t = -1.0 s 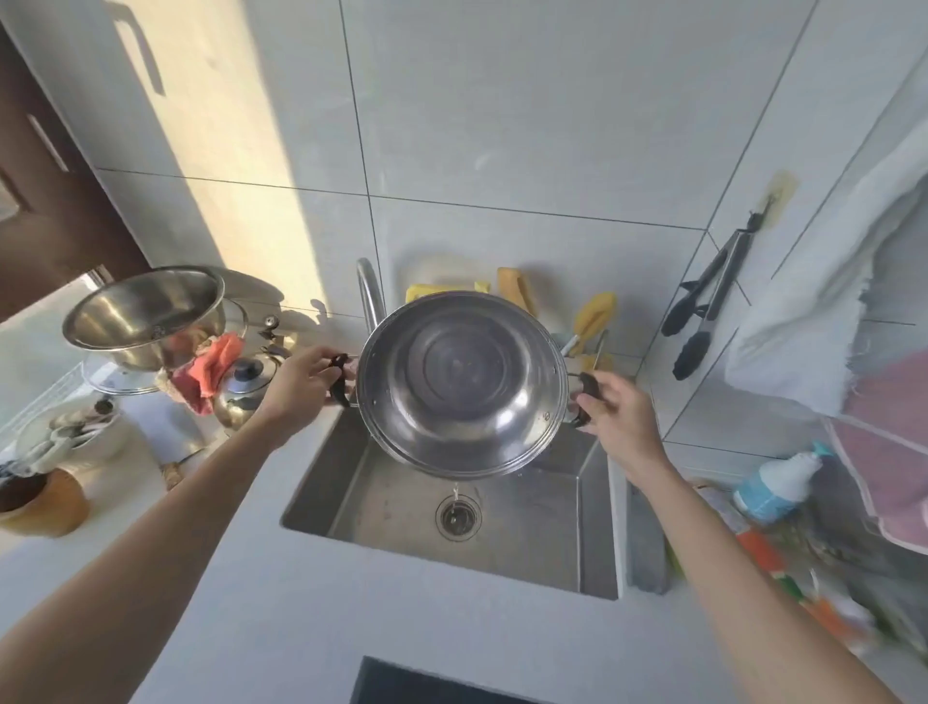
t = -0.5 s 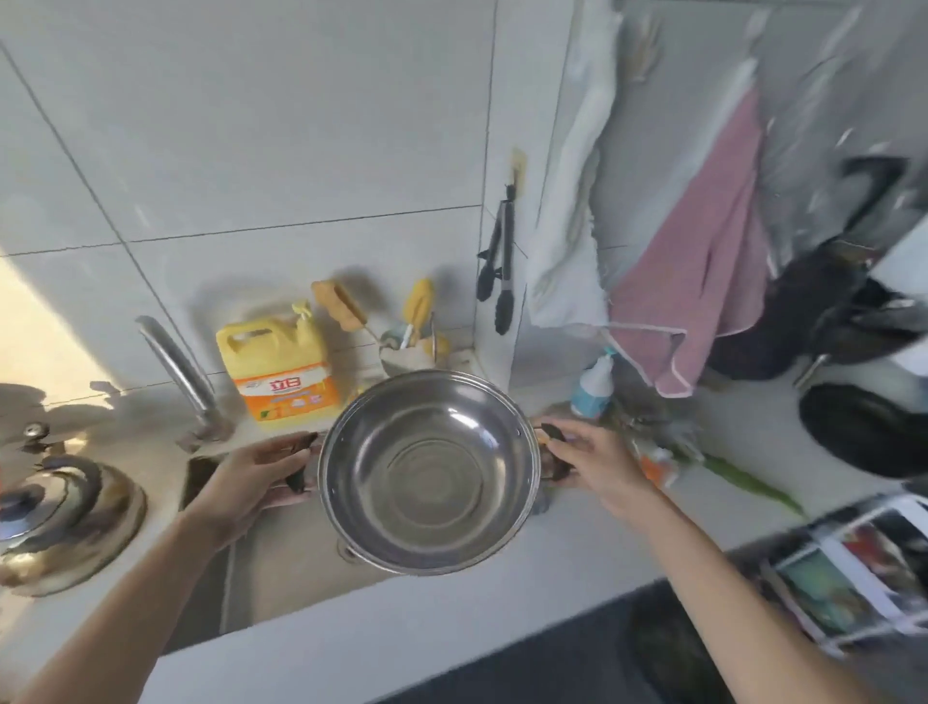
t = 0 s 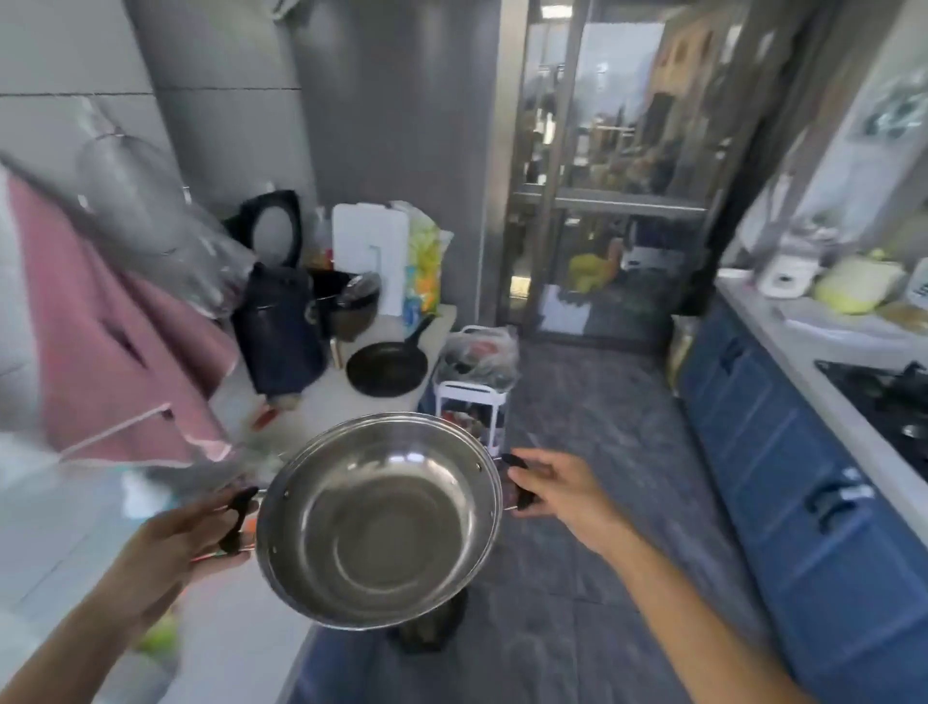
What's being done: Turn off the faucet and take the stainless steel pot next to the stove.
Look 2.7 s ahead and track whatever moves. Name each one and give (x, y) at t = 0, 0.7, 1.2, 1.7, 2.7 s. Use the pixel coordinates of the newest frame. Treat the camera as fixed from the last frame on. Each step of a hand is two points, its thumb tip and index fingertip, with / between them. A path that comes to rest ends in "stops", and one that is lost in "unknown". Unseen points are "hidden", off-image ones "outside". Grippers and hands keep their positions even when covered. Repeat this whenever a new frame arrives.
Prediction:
stainless steel pot with black handles: (380, 521) (789, 458) (787, 355) (811, 312) (804, 340)
left hand: (227, 523)/(246, 499) (683, 396)/(684, 388) (711, 316)/(714, 313) (754, 283)/(756, 280) (775, 316)/(783, 318)
right hand: (510, 479)/(509, 457) outside (896, 380)/(900, 381) (892, 332)/(894, 331) (845, 361)/(849, 358)

